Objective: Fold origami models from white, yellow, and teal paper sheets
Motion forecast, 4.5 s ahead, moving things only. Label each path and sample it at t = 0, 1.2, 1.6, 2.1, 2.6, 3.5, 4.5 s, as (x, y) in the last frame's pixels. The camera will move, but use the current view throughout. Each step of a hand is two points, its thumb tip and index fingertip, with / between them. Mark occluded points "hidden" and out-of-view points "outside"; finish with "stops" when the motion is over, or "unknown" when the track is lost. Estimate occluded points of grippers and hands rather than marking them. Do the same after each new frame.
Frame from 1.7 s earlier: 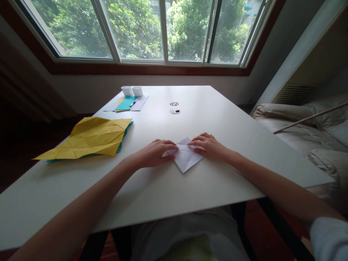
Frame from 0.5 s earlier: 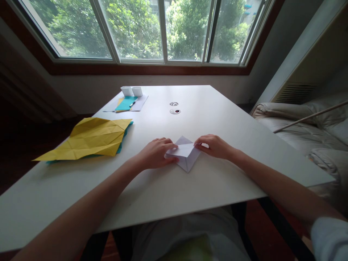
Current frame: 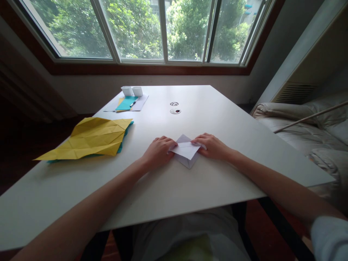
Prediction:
left hand: (172, 151)/(178, 147) (178, 141)/(170, 152) (176, 143)/(172, 150) (173, 143)/(169, 149) (175, 144)/(171, 150) (177, 145)/(173, 151) (183, 133)/(182, 135)
right hand: (198, 148)/(191, 144) (193, 139)/(200, 147) (194, 140)/(197, 145) (200, 140)/(198, 141) (194, 145)/(193, 141) (192, 146)/(195, 146) (189, 148)/(192, 149)

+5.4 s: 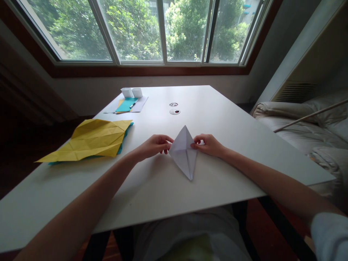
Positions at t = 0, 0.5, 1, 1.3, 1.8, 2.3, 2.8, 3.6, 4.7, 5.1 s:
folded white origami paper: (184, 152) (186, 152) (187, 154) (188, 156) (187, 152) (187, 152) (187, 152) (187, 150) (179, 146) (180, 145)
left hand: (173, 146)/(174, 144) (179, 146)/(178, 142) (180, 150)/(182, 148) (181, 151)/(182, 149) (184, 153)/(183, 149) (189, 167)/(185, 148) (187, 167)/(192, 154) (188, 168)/(192, 156) (181, 159)/(178, 150) (180, 154)/(178, 148)
right hand: (192, 145)/(194, 146) (192, 147)/(193, 147) (191, 147)/(189, 140) (191, 149)/(188, 148) (189, 151)/(187, 146) (193, 174)/(185, 146) (192, 152)/(184, 144) (186, 135)/(179, 131) (191, 147)/(185, 143) (189, 144)/(188, 142)

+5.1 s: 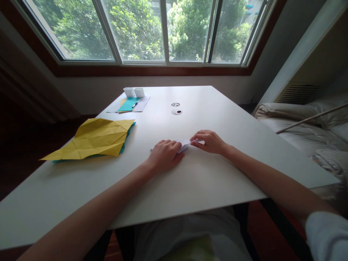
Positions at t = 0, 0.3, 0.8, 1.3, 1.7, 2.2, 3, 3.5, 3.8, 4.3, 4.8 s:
folded white origami paper: (182, 146) (182, 146) (177, 132) (184, 140) (187, 147) stops
left hand: (183, 154)/(180, 149) (179, 150)/(179, 151) (169, 130)/(172, 133) (179, 140)/(175, 132) (180, 150)/(183, 144) (181, 150)/(181, 144) (179, 155)/(179, 150) (181, 160)/(183, 148) stops
right hand: (192, 144)/(191, 142) (198, 133)/(192, 133) (188, 148)/(184, 140) (189, 141)/(189, 129) (190, 146)/(187, 139) (190, 147)/(185, 144) (196, 149)/(191, 145) (199, 159)/(191, 145) (197, 157)/(192, 145) (196, 152)/(194, 148) (195, 147)/(194, 149)

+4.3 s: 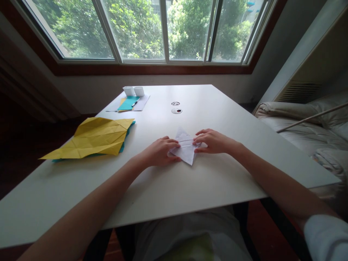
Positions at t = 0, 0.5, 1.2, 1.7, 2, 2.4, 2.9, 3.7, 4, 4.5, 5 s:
left hand: (180, 159)/(182, 147) (180, 158)/(181, 148) (178, 151)/(181, 149) (176, 150)/(180, 149) (179, 150)/(181, 151) (177, 146)/(178, 148) (177, 147)/(182, 143) (175, 140)/(176, 143) stops
right hand: (195, 151)/(194, 147) (194, 146)/(194, 148) (201, 147)/(193, 147) (199, 152)/(192, 149) (197, 162)/(188, 147) (196, 154)/(189, 145) (194, 143)/(188, 142) (193, 139)/(196, 143) (195, 143)/(194, 144) (200, 140)/(197, 139) (194, 145)/(193, 141)

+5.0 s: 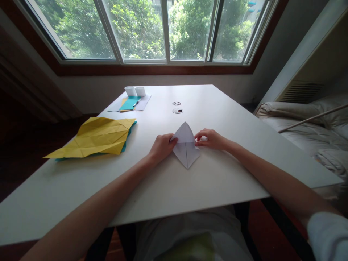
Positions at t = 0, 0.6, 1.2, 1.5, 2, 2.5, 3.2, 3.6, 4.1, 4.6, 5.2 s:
folded white origami paper: (186, 144) (186, 145) (187, 144) (187, 144) (188, 145) (188, 146) (189, 150) (189, 151) (193, 156) (192, 160) (192, 161)
left hand: (176, 139)/(175, 144) (178, 140)/(177, 145) (174, 138)/(175, 137) (178, 142)/(179, 141) (183, 142)/(181, 138) (182, 146)/(183, 140) (184, 150)/(183, 148) (192, 165)/(185, 147) (191, 165)/(188, 155) (187, 161)/(187, 141) (186, 162)/(187, 140)
right hand: (196, 144)/(194, 141) (194, 143)/(196, 142) (195, 140)/(194, 143) (194, 139)/(194, 144) (193, 141)/(196, 145) (193, 140)/(190, 135) (192, 152)/(187, 142) (195, 165)/(186, 141) (194, 145)/(189, 139) (194, 152)/(188, 140) (194, 153)/(187, 141)

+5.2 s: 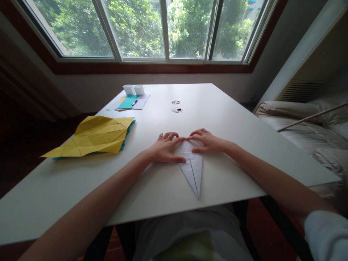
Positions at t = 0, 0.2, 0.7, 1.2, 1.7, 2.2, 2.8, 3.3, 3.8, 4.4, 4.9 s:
folded white origami paper: (191, 159) (190, 155) (188, 142) (186, 141) (186, 143) (186, 144) (186, 144) (185, 144) (185, 143) (183, 144) (184, 148)
left hand: (185, 161)/(186, 139) (184, 155)/(182, 137) (176, 145)/(174, 142) (180, 149)/(182, 146) (181, 151)/(184, 150) (182, 150)/(183, 149) (180, 145)/(184, 145) (177, 148)/(187, 149) (173, 149)/(180, 151) (176, 153)/(178, 140) (179, 146)/(177, 146)
right hand: (192, 152)/(186, 140) (192, 149)/(186, 141) (193, 145)/(190, 143) (194, 143)/(188, 140) (195, 149)/(189, 146) (193, 149)/(190, 148) (192, 144)/(188, 143) (193, 145)/(187, 149) (199, 146)/(195, 149) (196, 147)/(191, 147) (193, 145)/(191, 147)

